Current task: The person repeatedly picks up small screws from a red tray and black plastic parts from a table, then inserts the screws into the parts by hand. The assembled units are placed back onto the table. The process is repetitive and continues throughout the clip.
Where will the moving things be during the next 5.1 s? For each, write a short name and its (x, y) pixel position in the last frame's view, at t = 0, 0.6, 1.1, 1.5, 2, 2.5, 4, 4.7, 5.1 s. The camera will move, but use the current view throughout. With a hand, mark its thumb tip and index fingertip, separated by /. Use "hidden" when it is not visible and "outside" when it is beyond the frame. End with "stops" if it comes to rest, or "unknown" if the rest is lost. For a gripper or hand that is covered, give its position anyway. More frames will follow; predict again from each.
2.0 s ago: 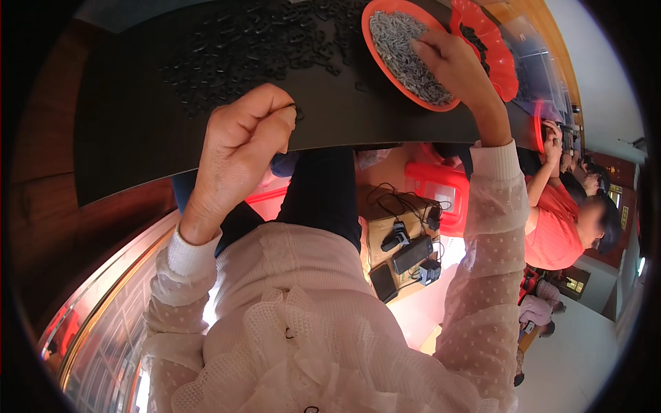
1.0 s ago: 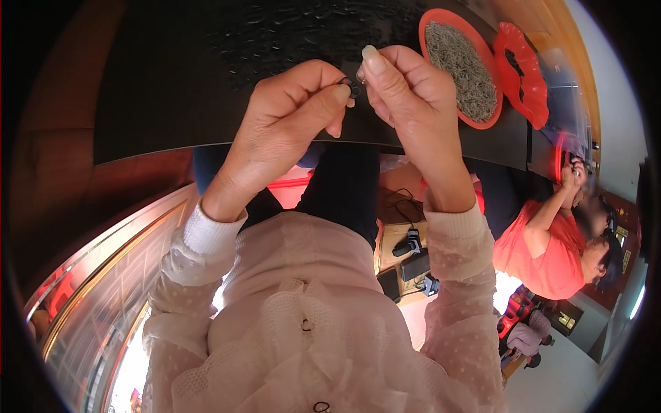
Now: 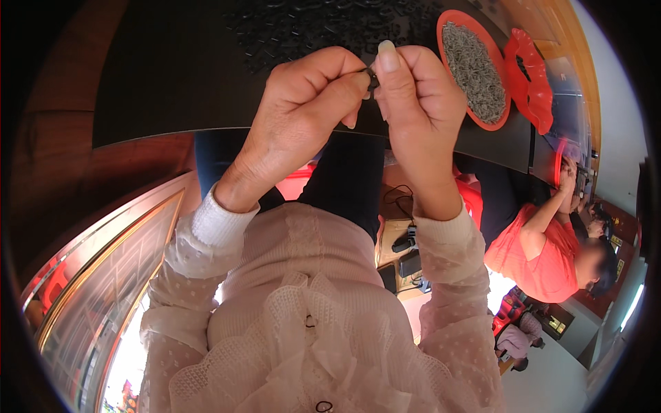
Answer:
small black plastic part: (371, 80) (369, 87) (371, 86) (369, 87) (375, 87) (351, 81) (334, 71) (329, 67) (332, 75)
small silver screw: hidden (372, 93) (378, 83) (381, 83) (385, 84) (359, 76) (341, 64) (338, 58) (340, 64)
curved black plastic part: hidden hidden hidden hidden hidden (351, 9) hidden (343, 79) (352, 72)
left hand: (360, 78)/(366, 91) (360, 87)/(364, 101) (358, 81)/(365, 96) (361, 85)/(366, 101) (366, 91)/(369, 102) (338, 85)/(342, 95) (321, 73)/(328, 89) (314, 64)/(328, 76) (315, 69)/(330, 80)
right hand: (377, 57)/(381, 75) (369, 72)/(388, 84) (389, 81)/(391, 77) (376, 83)/(386, 85) (392, 50)/(386, 62) (356, 5)/(351, 0) (348, 92)/(348, 83) (340, 87)/(333, 81) (355, 65)/(335, 55)

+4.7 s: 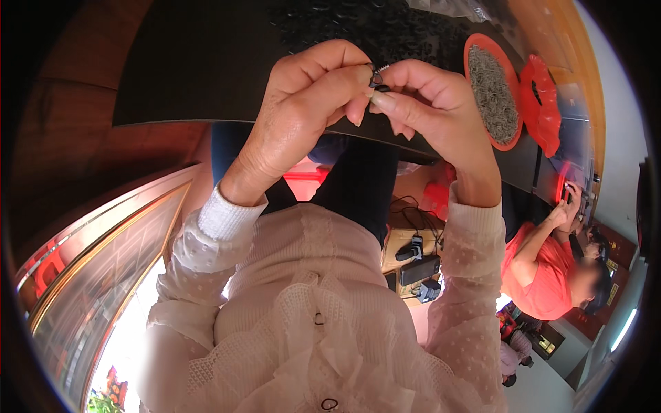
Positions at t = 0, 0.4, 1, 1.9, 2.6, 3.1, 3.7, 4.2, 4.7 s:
small black plastic part: (374, 76) (376, 85) (381, 92) (390, 84) hidden hidden hidden hidden hidden
small silver screw: (383, 69) (385, 75) (388, 89) hidden hidden hidden hidden hidden hidden
curved black plastic part: (381, 89) (392, 84) (401, 87) (399, 77) (387, 93) (383, 105) hidden hidden hidden
left hand: (360, 71)/(371, 85) (361, 77)/(373, 89) (374, 86)/(376, 105) (377, 76)/(385, 92) (378, 83)/(375, 106) (371, 100)/(356, 116) (359, 105)/(338, 119) (367, 92)/(351, 118) (378, 97)/(355, 126)
right hand: (378, 96)/(370, 90) (397, 78)/(377, 66) (409, 70)/(389, 68) (378, 102)/(409, 78) (369, 116)/(403, 93) (364, 125)/(401, 105) (359, 125)/(396, 112) (369, 119)/(396, 111) (551, 103)/(546, 102)

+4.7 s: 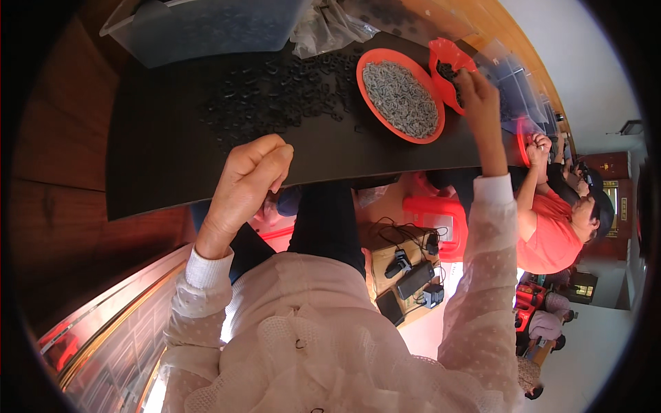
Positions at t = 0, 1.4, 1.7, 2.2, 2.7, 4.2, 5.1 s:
left hand: (285, 147)/(276, 176) (295, 157)/(283, 172) (295, 156)/(284, 170) (294, 155)/(282, 171) (294, 155)/(283, 171) (287, 146)/(288, 157) (285, 156)/(287, 166)
right hand: (459, 74)/(459, 76) (292, 77)/(290, 70) (295, 79)/(298, 72) (301, 79)/(297, 72) (283, 60)/(289, 53) (310, 135)/(315, 129) (392, 85)/(398, 82)

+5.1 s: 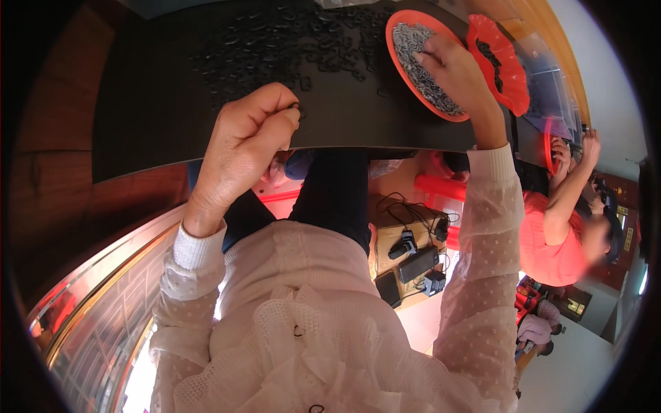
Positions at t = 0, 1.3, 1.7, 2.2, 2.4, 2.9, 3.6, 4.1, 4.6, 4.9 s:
small black plastic part: (299, 110) (294, 106) (290, 100) (285, 97) (282, 97) (286, 101) (287, 104) stops
small silver screw: hidden hidden (301, 88) (292, 90) hidden hidden hidden (304, 103) stops
curved black plastic part: hidden hidden hidden hidden hidden hidden hidden (335, 11) (324, 15) (263, 74)
left hand: (289, 116)/(292, 127) (287, 109)/(293, 120) (284, 101)/(295, 110) (282, 100)/(284, 120) (276, 99)/(279, 121) (276, 102)/(286, 115) (280, 110)/(281, 127) (286, 114)/(291, 122) (285, 114)/(292, 122) (284, 106)/(295, 113)
right hand: (424, 52)/(431, 50) (414, 58)/(412, 61) (303, 82)/(312, 90) (290, 85)/(301, 92) (290, 86)/(298, 92) (285, 89)/(301, 93) (285, 95)/(303, 93) (341, 14)/(345, 5) (327, 21)/(321, 10) (275, 71)/(261, 76)

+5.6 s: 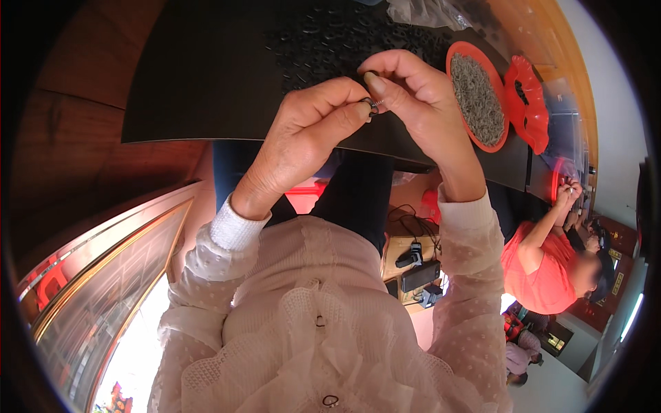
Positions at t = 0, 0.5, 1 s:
curved black plastic part: (370, 73) (391, 82) (382, 92)
left hand: (363, 105)/(372, 109) (360, 103)/(362, 117) (361, 105)/(366, 118)
right hand: (371, 78)/(364, 77) (404, 71)/(388, 83) (394, 84)/(380, 93)

